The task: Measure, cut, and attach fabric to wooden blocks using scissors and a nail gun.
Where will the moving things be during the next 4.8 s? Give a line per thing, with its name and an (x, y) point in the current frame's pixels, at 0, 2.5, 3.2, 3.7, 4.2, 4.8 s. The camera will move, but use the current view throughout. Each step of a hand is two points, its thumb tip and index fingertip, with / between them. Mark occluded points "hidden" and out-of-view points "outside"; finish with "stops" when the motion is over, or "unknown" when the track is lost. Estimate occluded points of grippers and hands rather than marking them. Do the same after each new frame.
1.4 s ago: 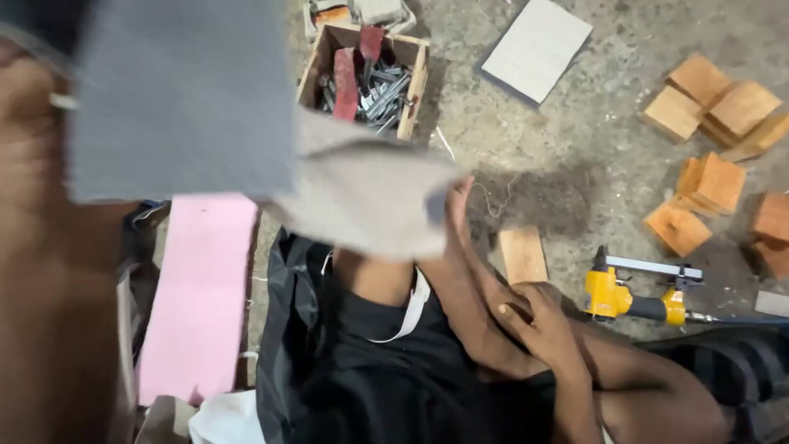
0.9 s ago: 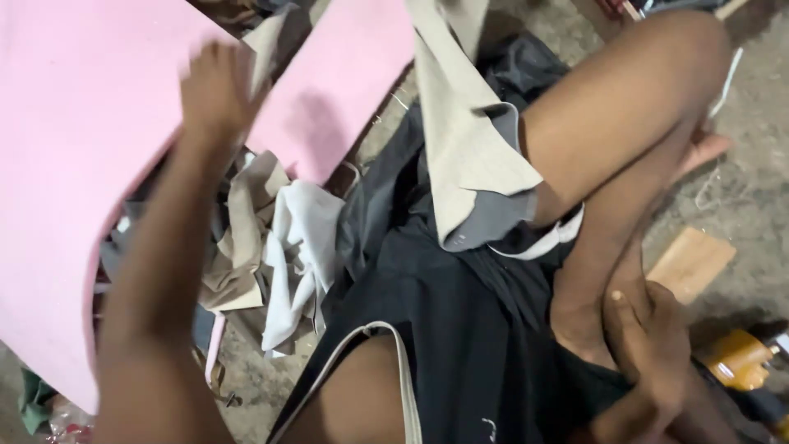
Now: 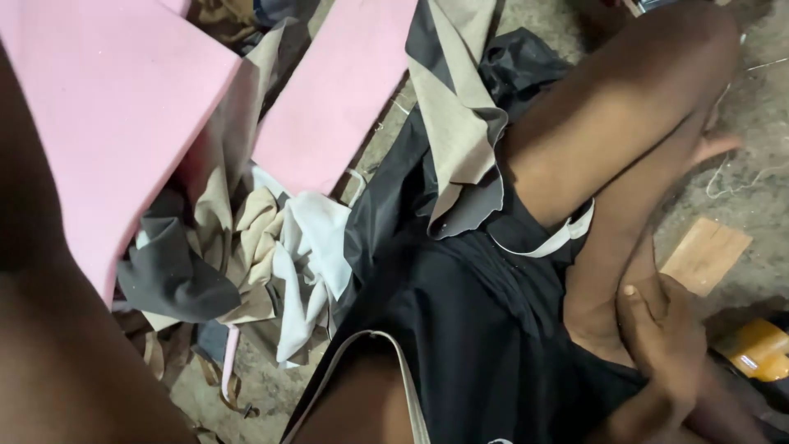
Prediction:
large beige fabric sheet: (234, 130) (310, 63) (287, 77) (266, 90) (240, 95) (240, 95)
left hand: (248, 1)/(239, 4) (144, 124)/(141, 72) unknown
right hand: (627, 285)/(658, 274) (614, 290)/(646, 283) (622, 295)/(657, 287) (665, 320)/(702, 317) (665, 320)/(703, 318) (663, 302)/(701, 295)

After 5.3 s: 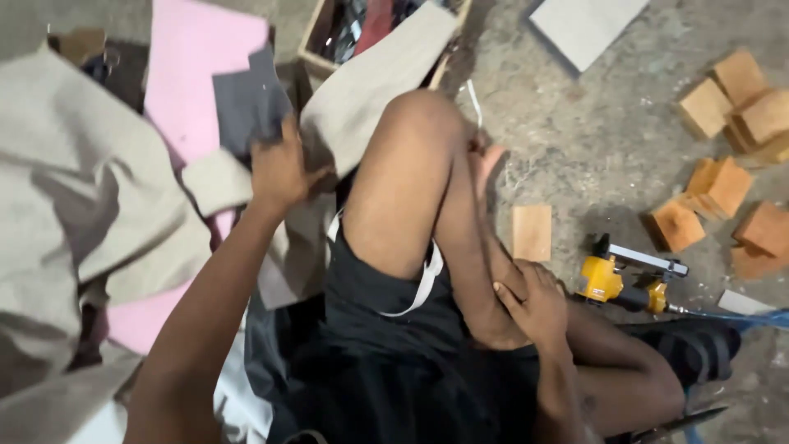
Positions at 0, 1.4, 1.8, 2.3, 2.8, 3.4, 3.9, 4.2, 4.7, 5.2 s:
long grey and beige fabric strip: (376, 80) (558, 278) (598, 153) (537, 155) (514, 121) (540, 129) (622, 181) (596, 175) (623, 196) (623, 202)
jagged grey and beige fabric offcut: (256, 117) (284, 131) stops
left hand: (332, 166)/(277, 108) (429, 303)/(440, 294) (504, 96)/(518, 85) (446, 69)/(444, 70) (443, 46)/(447, 38) (566, 132)/(575, 90) (628, 132)/(637, 115) (572, 147)/(594, 82) (570, 213)/(592, 152) (556, 165)/(560, 159)
right hand: (499, 286)/(518, 261) (690, 316)/(679, 307) (737, 274)/(722, 257) (609, 259)/(596, 256) (628, 238)/(663, 191) (648, 238)/(659, 232) (747, 304)/(787, 308) (767, 271)/(768, 260) outside outside/(786, 312)

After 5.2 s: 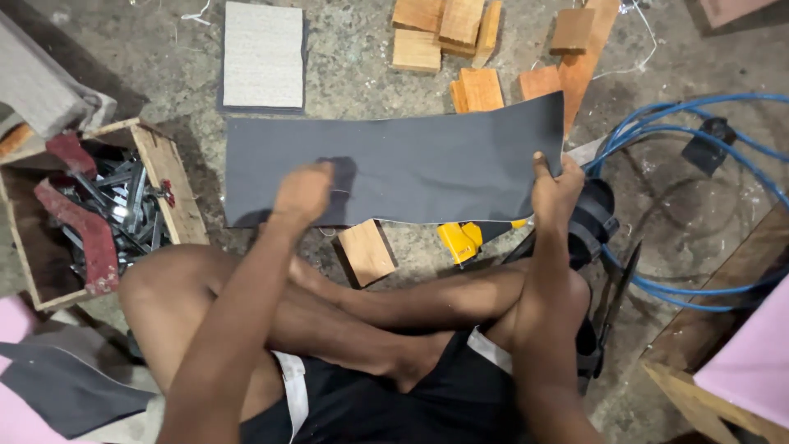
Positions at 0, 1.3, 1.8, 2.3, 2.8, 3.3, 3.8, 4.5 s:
long grey and beige fabric strip: (394, 169) (307, 175) (327, 169) (323, 172) (326, 171) (326, 168) (353, 159) (387, 150)
left hand: (325, 184)/(325, 177) (256, 118)/(262, 127) (251, 161)/(251, 152) (248, 178)/(223, 152) (248, 175)/(238, 171) (248, 183)/(222, 160) (270, 196)/(268, 190) (317, 146)/(315, 158)
right hand: (538, 155)/(541, 160) (304, 136)/(315, 136) (368, 199)/(384, 182) (388, 194)/(395, 197) (387, 191)/(399, 196) (390, 193)/(399, 195) (421, 165)/(432, 168) (313, 175)/(326, 174)

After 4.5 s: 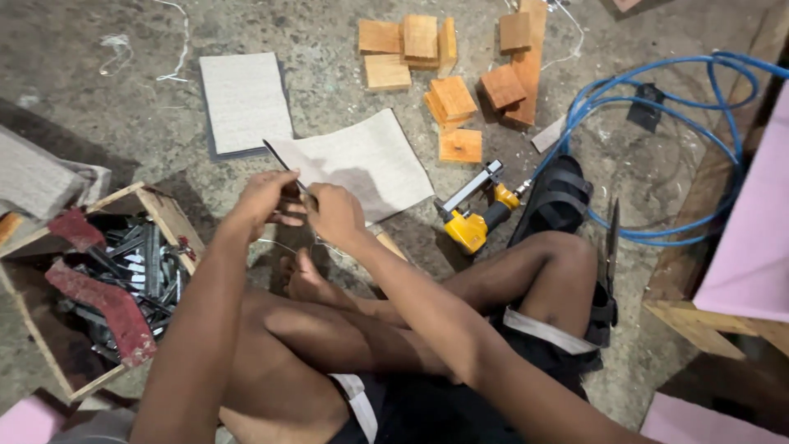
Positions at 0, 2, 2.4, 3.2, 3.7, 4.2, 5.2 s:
long grey and beige fabric strip: (357, 166) (294, 194) (264, 197) (264, 197) (264, 197) (271, 188) (280, 157)
orange wooden block with a knot: (460, 146) (454, 152) (448, 164) (384, 160) (388, 162) stops
left hand: (299, 176)/(299, 188) (233, 164)/(204, 157) (384, 206)/(355, 180) (388, 168)/(362, 136) (392, 179)/(370, 130) (391, 181)/(372, 131) (409, 174)/(372, 131)
right hand: (301, 205)/(312, 201) (464, 172)/(475, 137) (457, 176)/(462, 142) (410, 158)/(420, 147) (415, 161)/(419, 152) (404, 164)/(412, 129) (400, 158)/(411, 140)

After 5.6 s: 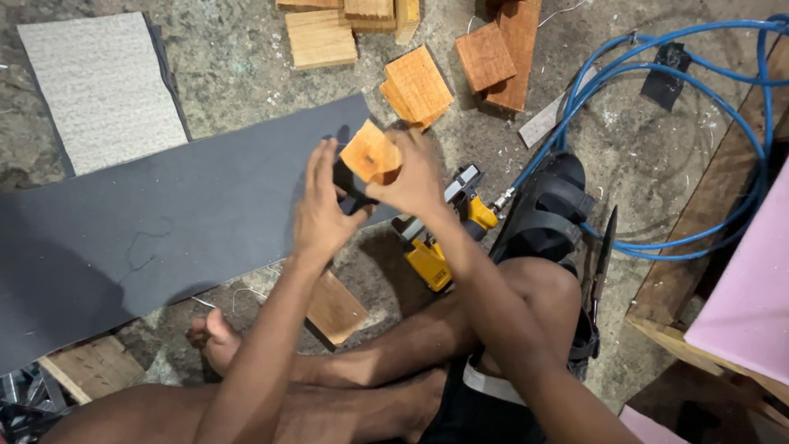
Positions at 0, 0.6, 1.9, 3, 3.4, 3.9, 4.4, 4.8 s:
long grey and beige fabric strip: (166, 228) (166, 228) (166, 228) (166, 228) (166, 228) (187, 216) stops
orange wooden block with a knot: (371, 153) (348, 184) (352, 182) (350, 169) (351, 174) (348, 174) (347, 166) (353, 169)
left hand: (370, 210)/(330, 134) (329, 233)/(301, 147) (339, 215)/(329, 162) (354, 199)/(316, 156) (350, 217)/(324, 142) (351, 214)/(323, 146) (352, 204)/(320, 139) (357, 206)/(327, 140)
right hand: (372, 187)/(388, 139) (373, 210)/(345, 158) (375, 217)/(378, 213) (367, 176)/(362, 153) (382, 162)/(389, 142) (380, 168)/(388, 161) (380, 165)/(389, 137) (379, 166)/(388, 136)

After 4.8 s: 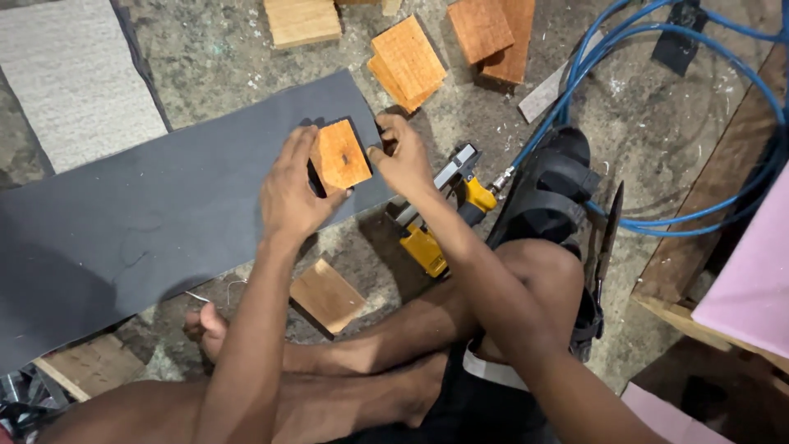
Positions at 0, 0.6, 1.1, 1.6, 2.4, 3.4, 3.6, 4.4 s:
long grey and beige fabric strip: (166, 212) (162, 213) (167, 210) (174, 206) (187, 206) (168, 210) (172, 211) (175, 205)
right hand: (371, 151)/(379, 118) (364, 163)/(350, 135) (362, 169)/(348, 134) (376, 145)/(379, 127) (377, 144)/(378, 128) (374, 141)/(386, 126) (373, 148)/(387, 132) (374, 140)/(385, 128)

